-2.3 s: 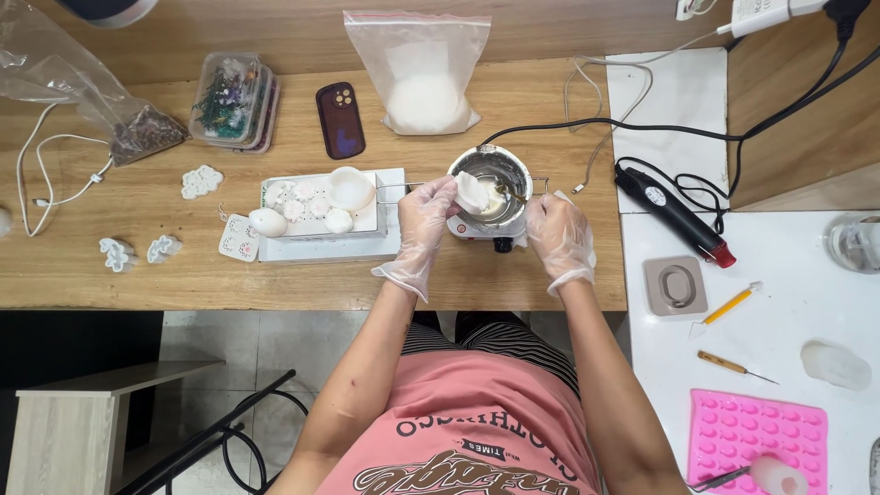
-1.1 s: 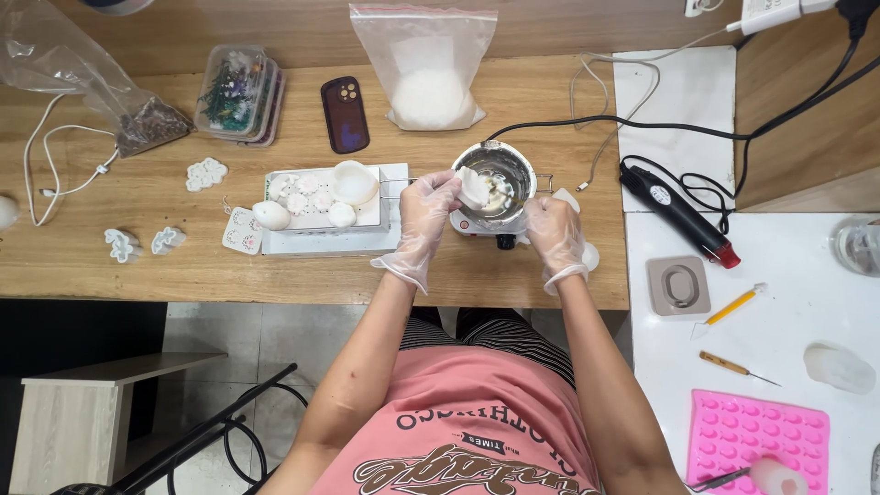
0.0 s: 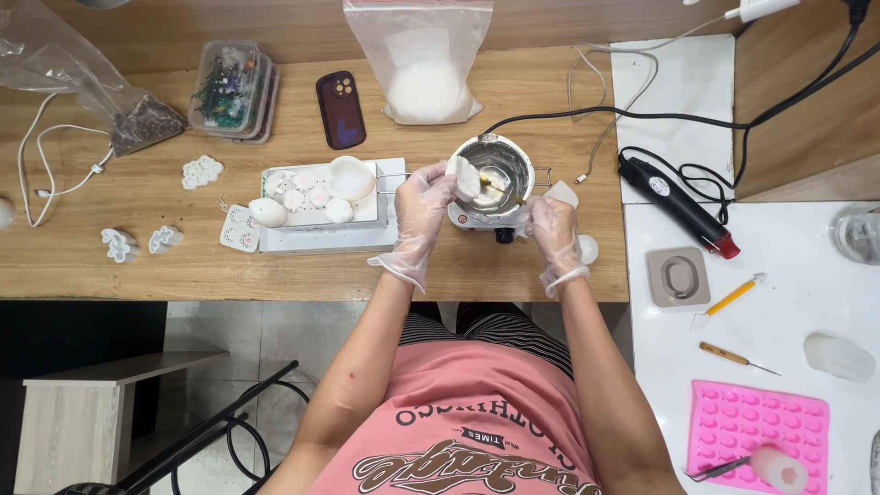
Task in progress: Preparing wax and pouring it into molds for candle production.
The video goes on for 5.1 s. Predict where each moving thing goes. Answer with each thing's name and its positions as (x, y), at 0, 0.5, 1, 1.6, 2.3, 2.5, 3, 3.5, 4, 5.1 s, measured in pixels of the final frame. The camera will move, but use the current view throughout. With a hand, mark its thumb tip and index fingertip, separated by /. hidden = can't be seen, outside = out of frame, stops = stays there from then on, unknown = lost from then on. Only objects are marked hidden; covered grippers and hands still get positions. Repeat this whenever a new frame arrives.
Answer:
gold spoon: (506, 194) (511, 178) (512, 181) (514, 183) (509, 178) (518, 180) (506, 181) (512, 183) (502, 198) (516, 186)
right hand: (533, 199)/(526, 219) (529, 190)/(533, 213) (540, 192)/(535, 217) (532, 189)/(537, 217) (530, 193)/(532, 212) (535, 190)/(538, 217) (538, 193)/(531, 221) (533, 198)/(540, 231) (528, 202)/(521, 217) (547, 203)/(539, 230)

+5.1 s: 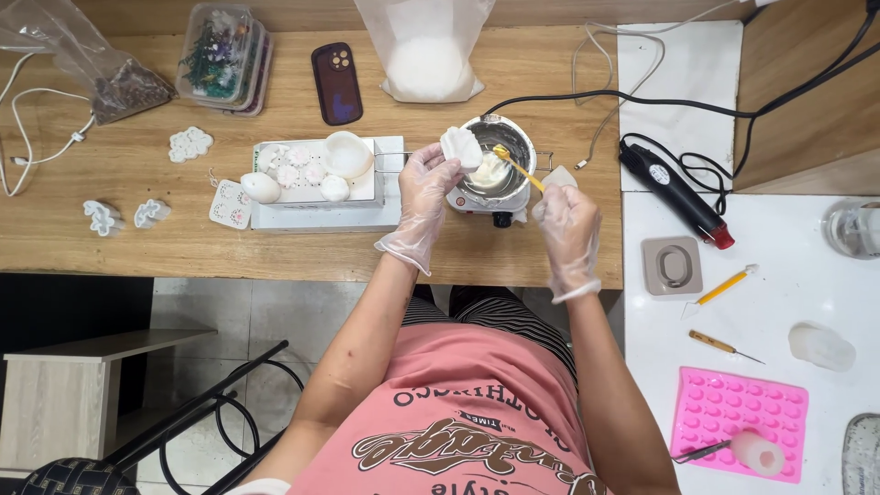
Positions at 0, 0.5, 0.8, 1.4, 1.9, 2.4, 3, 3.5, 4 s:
white wax-coated silicone petal mold half: (462, 148) (470, 148) (471, 150) (473, 154) (484, 139) (484, 154) stops
gold spoon: (520, 169) (505, 178) (501, 179) (525, 173) stops
translucent flat silicone petal mold half: (560, 180) (560, 180) (560, 180) (560, 180) (560, 180) (560, 180) (553, 182) (578, 166) (532, 148)
left hand: (456, 161)/(445, 145) (466, 159)/(456, 145) (464, 159)/(455, 145) (461, 167)/(455, 148) (482, 145)/(469, 115) (474, 165)/(473, 141) (465, 169)/(473, 147) (444, 142)/(468, 140) (444, 136)/(473, 130)
right hand: (552, 187)/(542, 215) (526, 203)/(533, 230) (520, 205)/(528, 229) (538, 178)/(544, 211) (583, 179)/(585, 200) (577, 237)/(604, 215) (536, 196)/(560, 181) (580, 172)/(581, 169) (546, 170)/(553, 152)

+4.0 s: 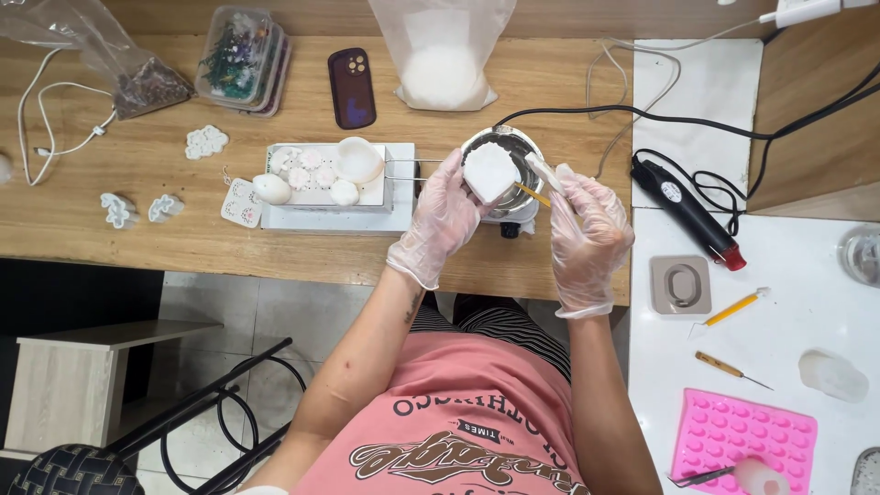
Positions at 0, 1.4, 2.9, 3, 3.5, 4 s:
white wax-coated silicone petal mold half: (490, 172) (471, 155) (473, 143) stops
translucent flat silicone petal mold half: (546, 175) (581, 205) stops
left hand: (454, 149)/(484, 143) (444, 148)/(465, 137) (448, 142)/(464, 129) stops
right hand: (557, 193)/(566, 175) (548, 205)/(540, 224) (546, 199)/(541, 228) (543, 203)/(534, 221) (546, 227)/(534, 255) (545, 228)/(534, 254)

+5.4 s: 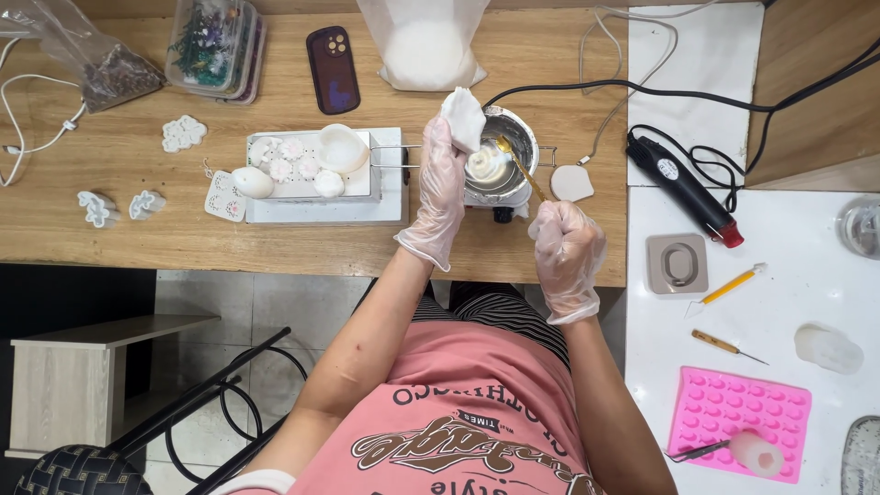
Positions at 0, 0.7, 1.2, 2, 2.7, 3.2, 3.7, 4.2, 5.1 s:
white wax-coated silicone petal mold half: (463, 120) (474, 108) (477, 115) (474, 122) (467, 133) (468, 140) (478, 144) (489, 153) (489, 159)
translucent flat silicone petal mold half: (572, 183) (572, 183) (572, 183) (572, 183) (572, 183) (571, 183) (623, 160) (460, 166) (438, 177)
left hand: (433, 122)/(452, 107) (447, 116)/(460, 95) (447, 125)/(457, 106) (438, 120)/(458, 106) (428, 124)/(452, 115) (431, 129)/(453, 120) (444, 131)/(468, 121) (466, 142)/(489, 127) (481, 163)/(495, 144)
right hand: (548, 207)/(541, 234) (559, 211)/(546, 237) (541, 207)/(536, 234) (529, 174)/(535, 211) (643, 214)/(650, 210) (551, 201)/(580, 163) (619, 160)/(612, 161) (500, 154)/(508, 119) (512, 151)/(500, 150)

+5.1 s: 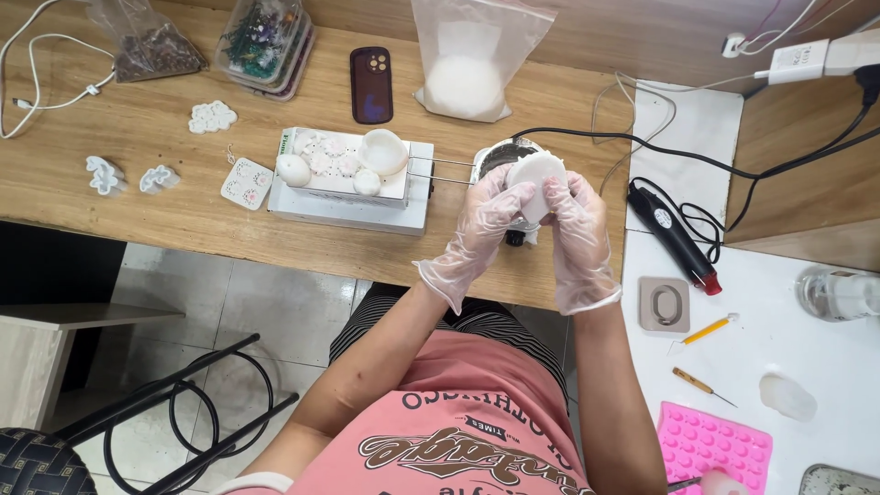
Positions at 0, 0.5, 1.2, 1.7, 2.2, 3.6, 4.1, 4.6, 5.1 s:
white wax-coated silicone petal mold half: (531, 184) (509, 203) (507, 212) (510, 214) (511, 213) (503, 207) (503, 208) (493, 195) (491, 193)
translucent flat silicone petal mold half: (536, 182) (508, 181) (507, 181) (515, 180) (522, 181) (526, 177) (526, 179) (512, 170) (509, 171)
left hand: (527, 186)/(538, 173) (507, 195)/(510, 175) (504, 202)/(508, 175) (509, 200)/(513, 175) (504, 198)/(510, 175) (493, 186)/(499, 168) (493, 189)/(500, 170) (485, 179)/(486, 163) (483, 180)/(485, 167)
right hand: (555, 180)/(540, 178) (529, 186)/(518, 169) (515, 186)/(499, 169) (521, 181)/(505, 168) (525, 180)/(501, 168) (523, 183)/(510, 169) (522, 183)/(507, 171) (506, 186)/(499, 186) (511, 188)/(502, 185)

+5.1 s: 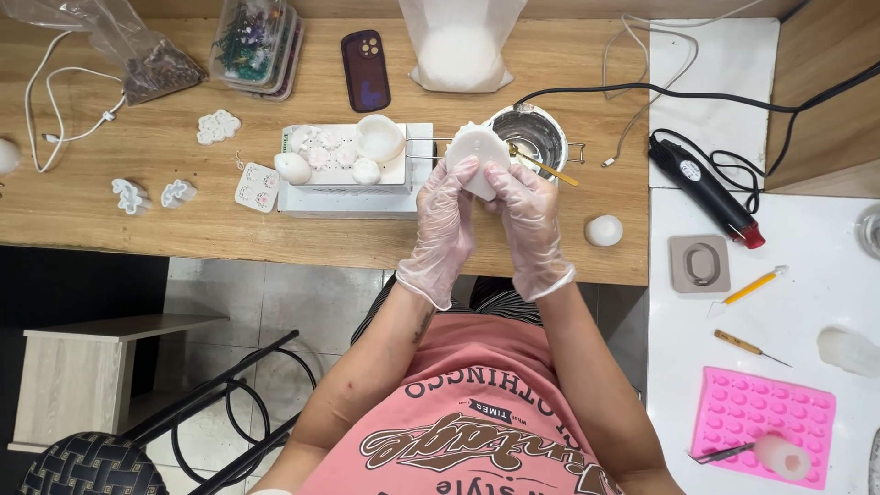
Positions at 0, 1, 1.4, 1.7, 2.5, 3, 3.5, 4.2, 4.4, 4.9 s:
white wax-coated silicone petal mold half: (478, 176) (476, 166) (488, 153) (490, 152) (480, 163) (479, 169) (481, 167) (483, 166) (484, 166) (496, 168)
translucent flat silicone petal mold half: (477, 154) (475, 153) (488, 145) (490, 143) (483, 153) (481, 160) (485, 160) (486, 157) (487, 158) (499, 160)
left hand: (468, 163)/(470, 149) (468, 161)/(468, 155) (481, 162)/(483, 158) (490, 166)/(495, 164) (475, 156)/(485, 153) (470, 147)/(483, 143) (470, 148)/(483, 144) (484, 157)/(490, 154) (484, 155)/(491, 151) (494, 154)/(499, 149)

